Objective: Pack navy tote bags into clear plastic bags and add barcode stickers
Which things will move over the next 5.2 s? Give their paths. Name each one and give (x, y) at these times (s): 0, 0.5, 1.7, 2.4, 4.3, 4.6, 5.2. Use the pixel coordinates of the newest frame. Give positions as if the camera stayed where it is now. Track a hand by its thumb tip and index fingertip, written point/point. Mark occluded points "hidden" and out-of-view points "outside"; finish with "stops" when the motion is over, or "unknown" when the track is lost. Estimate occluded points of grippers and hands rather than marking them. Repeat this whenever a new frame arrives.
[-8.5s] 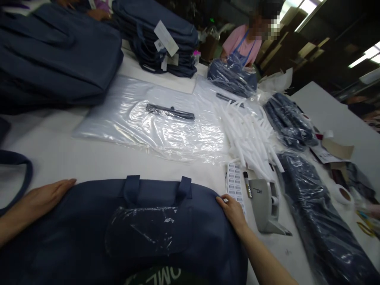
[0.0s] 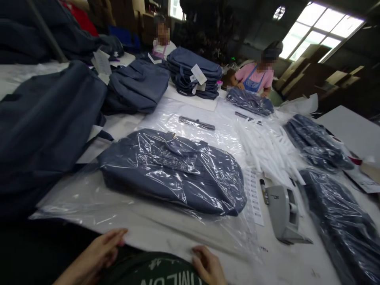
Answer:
clear plastic bag: (163, 188) (163, 188) (169, 189) (167, 181) (159, 169) (158, 176) (163, 179)
left hand: (131, 223)/(133, 222) (147, 213)/(151, 215) (148, 198)/(149, 198) (139, 208)/(156, 202) unknown
right hand: (186, 255)/(183, 244) (172, 245)/(165, 244) (188, 201)/(180, 190) (190, 205)/(176, 203) (200, 209)/(199, 210) (198, 223)/(202, 227) (202, 213)/(195, 201)

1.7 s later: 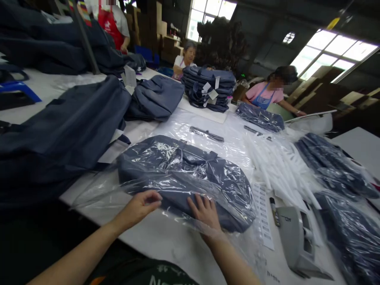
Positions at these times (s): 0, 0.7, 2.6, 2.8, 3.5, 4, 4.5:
navy tote bag: (187, 180) (185, 178) hidden hidden (186, 169) (185, 161) (186, 158)
clear plastic bag: (178, 194) (176, 186) (169, 173) (168, 180) (174, 184) (174, 180) (176, 180)
left hand: (161, 201)/(161, 200) (148, 210)/(164, 206) unknown
right hand: (195, 209)/(188, 197) (198, 213)/(184, 209) (207, 219)/(205, 220) (203, 233)/(207, 239) (210, 222)/(203, 209) (211, 194)/(209, 188) (204, 189)/(200, 184)

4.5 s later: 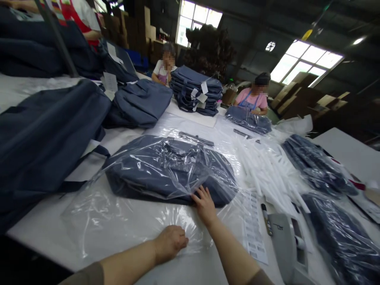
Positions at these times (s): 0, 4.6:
navy tote bag: (172, 170) (162, 186)
clear plastic bag: (163, 194) (158, 207)
left hand: (183, 245)/(181, 248) (106, 211)/(124, 205)
right hand: (193, 203)/(189, 197) (230, 223)/(223, 216)

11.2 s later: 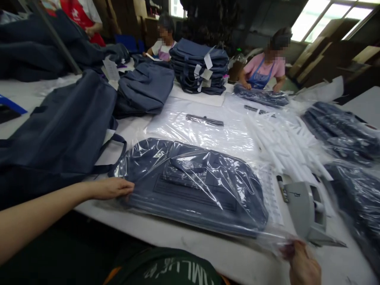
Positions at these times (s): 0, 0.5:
navy tote bag: (190, 186) (168, 182)
clear plastic bag: (193, 190) (171, 186)
right hand: (292, 239)/(287, 241) (296, 230)/(287, 235)

